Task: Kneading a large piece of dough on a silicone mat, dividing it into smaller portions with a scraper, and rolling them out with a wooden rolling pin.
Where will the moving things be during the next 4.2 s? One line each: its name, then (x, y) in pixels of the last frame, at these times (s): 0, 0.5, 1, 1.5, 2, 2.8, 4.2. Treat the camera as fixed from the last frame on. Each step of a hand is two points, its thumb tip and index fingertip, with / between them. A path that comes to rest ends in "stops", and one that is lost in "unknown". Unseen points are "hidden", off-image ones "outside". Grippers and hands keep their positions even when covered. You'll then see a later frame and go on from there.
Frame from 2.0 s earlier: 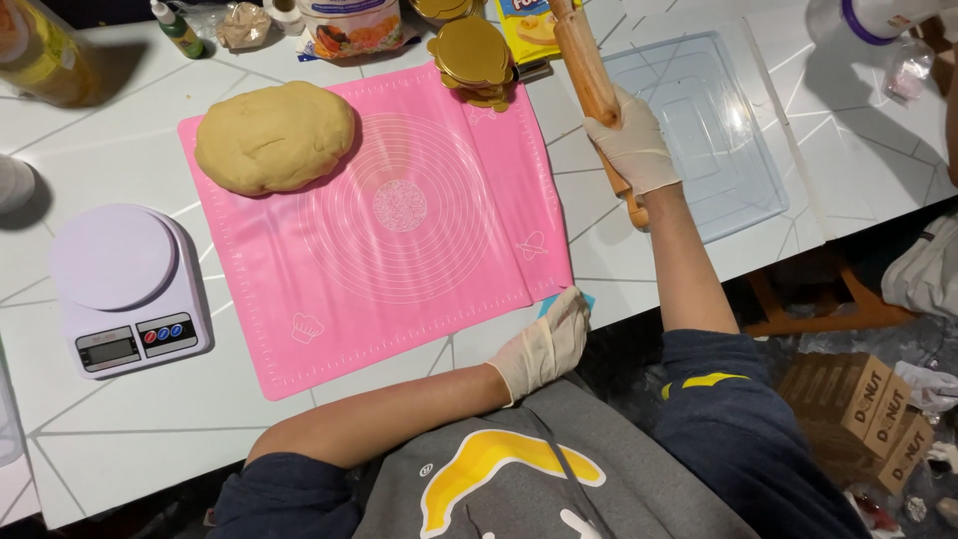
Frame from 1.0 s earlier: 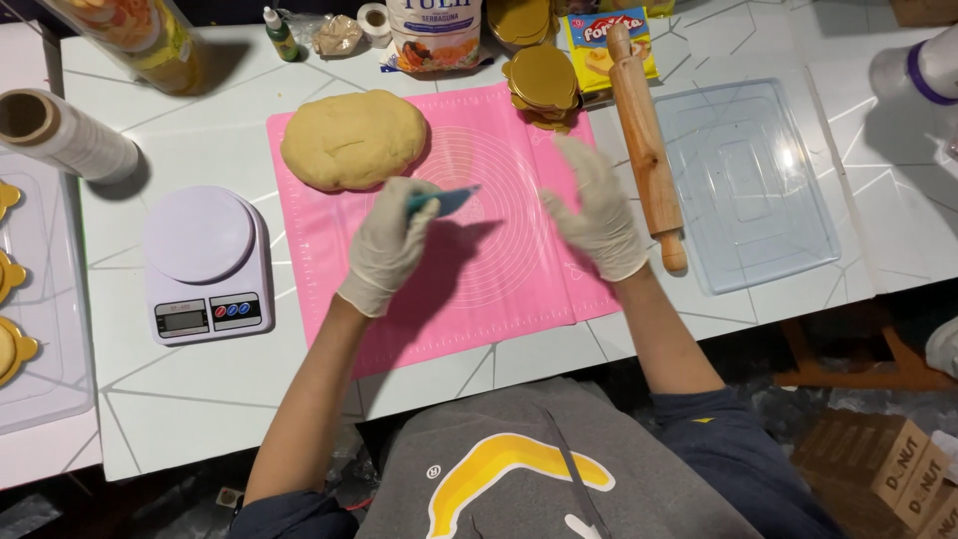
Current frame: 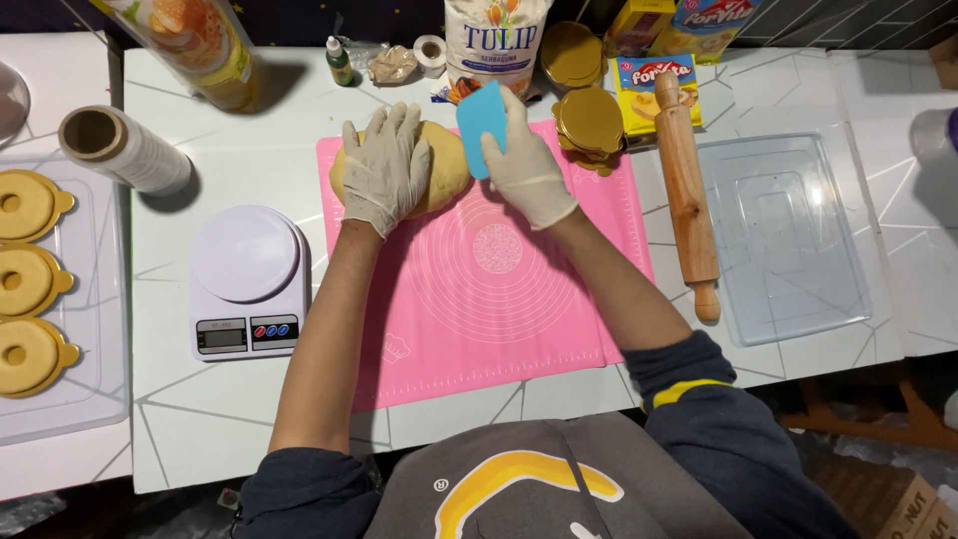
blue dough scraper: (482, 129) (444, 120) hidden hidden hidden (458, 174) (522, 218)
right hand: (491, 135)/(503, 86) (461, 129)/(449, 51) (439, 132)/(432, 67) (445, 148)/(432, 91) (448, 160)/(447, 100) (472, 191)/(474, 140) (529, 218)/(545, 172)

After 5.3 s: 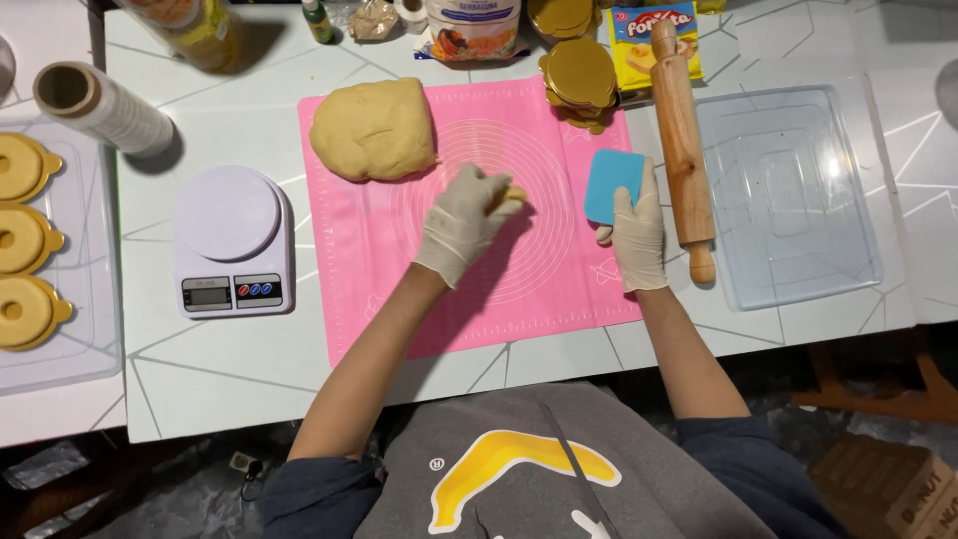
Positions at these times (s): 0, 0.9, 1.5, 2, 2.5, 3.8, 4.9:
blue dough scraper: (615, 187) (607, 193) (599, 190) (591, 205) (557, 204) (493, 203) (489, 195)
small dough portion: (506, 196) (493, 216) (493, 216) (504, 216) (500, 221) (490, 235) (483, 236)
left hand: (522, 206)/(514, 181) (241, 288)/(184, 270) (423, 228)/(410, 202) (516, 228)/(504, 201) (500, 235)/(492, 191) (506, 248)/(494, 227) (497, 251)/(478, 208)
right hand: (623, 188)/(650, 157) (614, 196)/(638, 160) (594, 191)/(609, 173) (581, 209)/(598, 193) (554, 209)/(575, 178) (494, 223)/(495, 173) (498, 216)/(495, 165)

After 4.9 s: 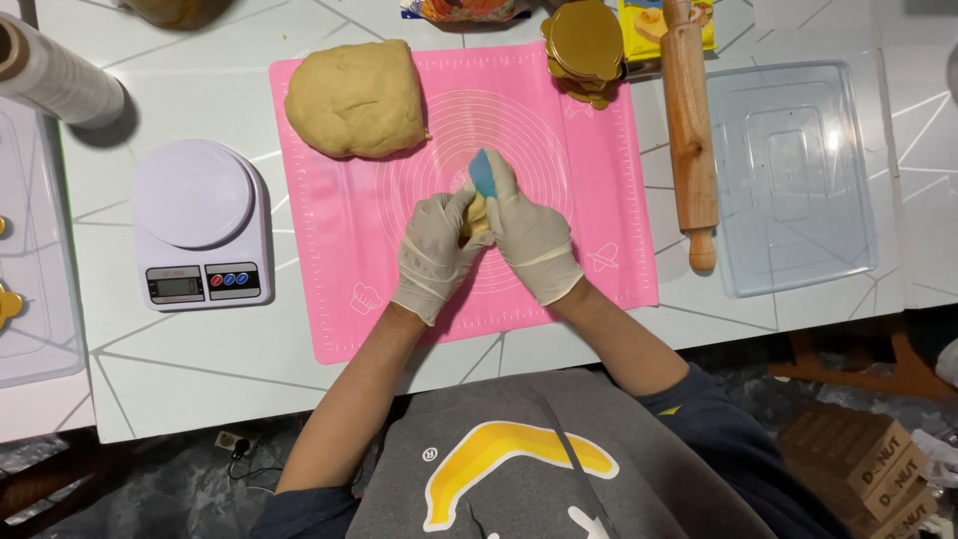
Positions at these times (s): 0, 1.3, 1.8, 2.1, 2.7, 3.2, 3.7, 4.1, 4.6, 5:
blue dough scraper: (484, 177) (572, 165) (567, 168) (565, 167) (616, 160) stops
small dough portion: (476, 219) (403, 208) (408, 200) (212, 192) (196, 189) (196, 189) (196, 189) (196, 189) (201, 179) (299, 184)
left hand: (490, 235)/(471, 189) (412, 235)/(379, 192) (418, 219)/(398, 185) (245, 180)/(194, 188) (447, 200)/(426, 158) (527, 214)/(529, 163) (524, 216)/(504, 174) (521, 217)/(509, 173) (250, 174)/(154, 143) (324, 178)/(280, 144)
right hand: (493, 200)/(491, 144) (570, 165)/(587, 135) (566, 169)/(585, 137) (564, 170)/(582, 138) (612, 161)/(635, 128) (617, 165)/(645, 131) (618, 168)/(644, 133) (615, 167)/(641, 134) (611, 165)/(636, 131) (620, 165)/(646, 132)

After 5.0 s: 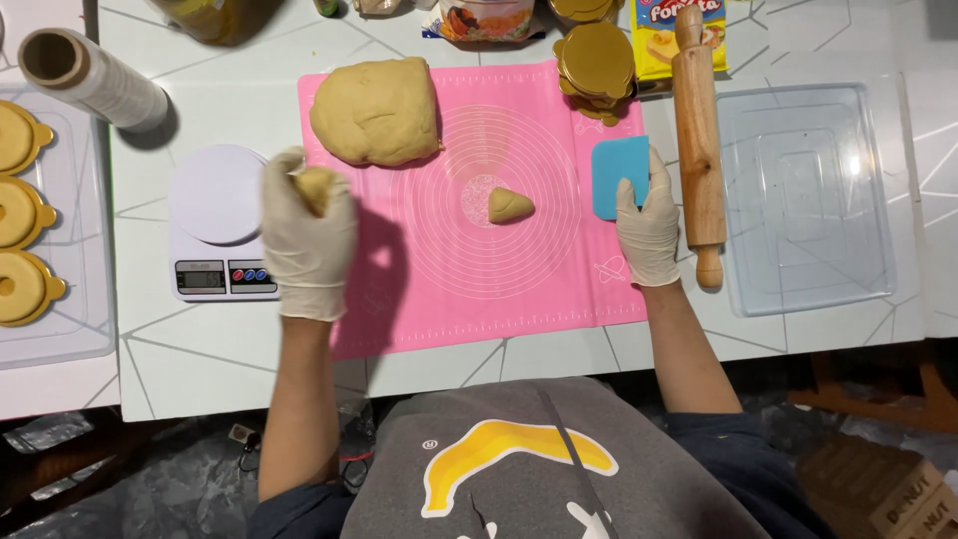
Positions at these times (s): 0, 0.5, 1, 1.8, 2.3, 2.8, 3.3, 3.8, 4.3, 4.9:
blue dough scraper: (620, 177) (584, 205) (513, 221) (479, 196) (534, 246) (584, 175) (583, 177) (583, 178) (582, 179) (569, 185)
small dough portion: (313, 189) (478, 214) (475, 231) (470, 239) (475, 234) (261, 187) (229, 189) (229, 189) (230, 185) (474, 225)
left hand: (336, 184)/(297, 152) (454, 237)/(477, 173) (492, 245)/(473, 205) (482, 240)/(477, 219) (485, 250)/(473, 212) (281, 183)/(248, 174) (373, 181)/(347, 153) (510, 242)/(486, 204) (258, 181)/(191, 182) (487, 237)/(469, 201)
right hand: (622, 181)/(649, 150) (589, 217)/(610, 177) (520, 233)/(531, 190) (480, 212)/(479, 168) (540, 254)/(546, 215) (582, 175)/(598, 150) (581, 177)/(598, 148) (582, 180)/(599, 153) (590, 178)/(596, 152) (570, 196)/(590, 164)

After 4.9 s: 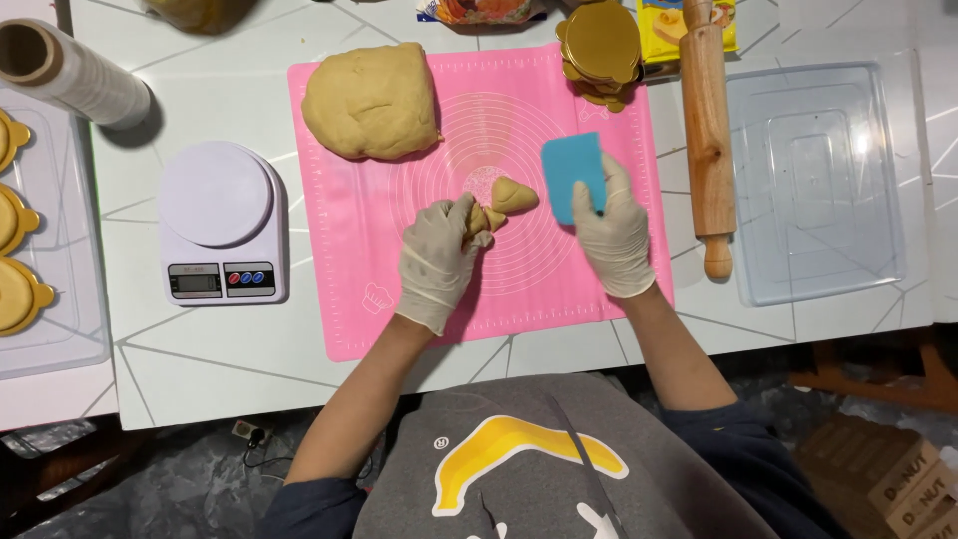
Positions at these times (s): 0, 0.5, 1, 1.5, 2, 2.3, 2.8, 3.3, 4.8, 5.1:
blue dough scraper: (573, 177) (488, 196) (483, 196) (517, 161) (574, 145) (575, 146) (573, 146) (571, 148) (487, 201) (483, 215)
small dough portion: (474, 220) (468, 223) (464, 220) (467, 227) (464, 231) (376, 187) (215, 187) (213, 187) (462, 226) (456, 224)
left hand: (488, 232)/(469, 195) (484, 224)/(469, 199) (477, 226)/(464, 203) (476, 248)/(470, 211) (480, 249)/(469, 210) (399, 194)/(363, 165) (225, 174)/(171, 152) (485, 236)/(469, 191) (471, 230)/(456, 204) (468, 228)/(456, 213)
right hand: (574, 189)/(594, 154) (485, 197)/(485, 160) (490, 216)/(497, 182) (513, 175)/(529, 142) (579, 147)/(595, 120) (581, 146)/(598, 115) (577, 148)/(596, 115) (577, 150)/(594, 117) (495, 213)/(499, 177) (500, 225)/(503, 190)

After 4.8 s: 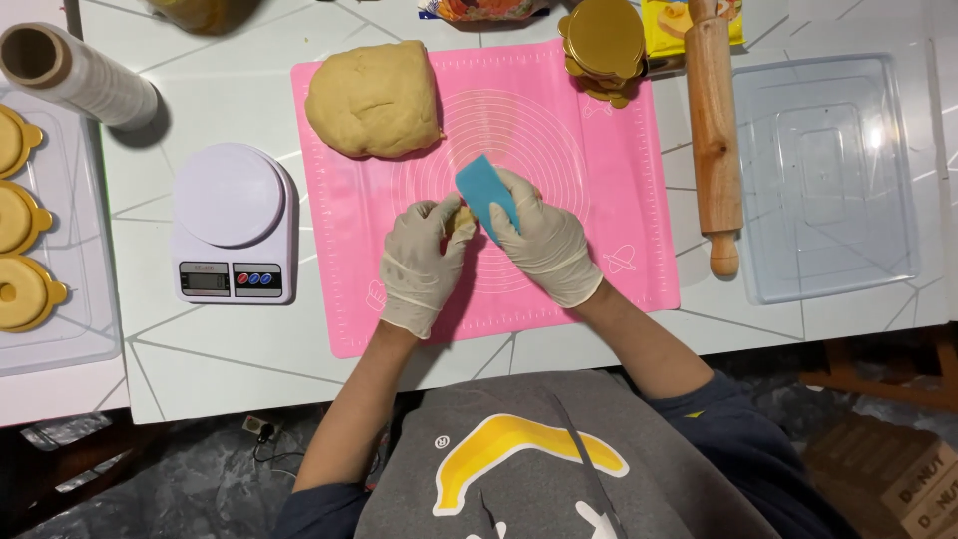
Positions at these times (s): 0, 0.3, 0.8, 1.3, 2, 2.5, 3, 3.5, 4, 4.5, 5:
blue dough scraper: (486, 196) (483, 210) (488, 228) (567, 138) (558, 142) stops
small dough portion: (463, 222) (456, 220) (452, 218) (398, 209) (224, 187) stops
tiny dough scrap: hidden hidden hidden (469, 211) (469, 211) (469, 212) (472, 203) (429, 194) (194, 204) (320, 208) (213, 219)
left hand: (471, 226)/(457, 199) (469, 224)/(456, 209) (460, 219)/(445, 191) (419, 212)/(393, 194) (396, 173)/(379, 149) (494, 221)/(480, 212) (475, 202)/(474, 188) (438, 189)/(433, 186) (201, 196)/(183, 183) (329, 192)/(324, 189) (230, 209)/(208, 211)
right hand: (494, 208)/(498, 172) (500, 221)/(503, 185) (497, 242)/(503, 210) (569, 137)/(576, 114) (563, 142)/(573, 118) stops

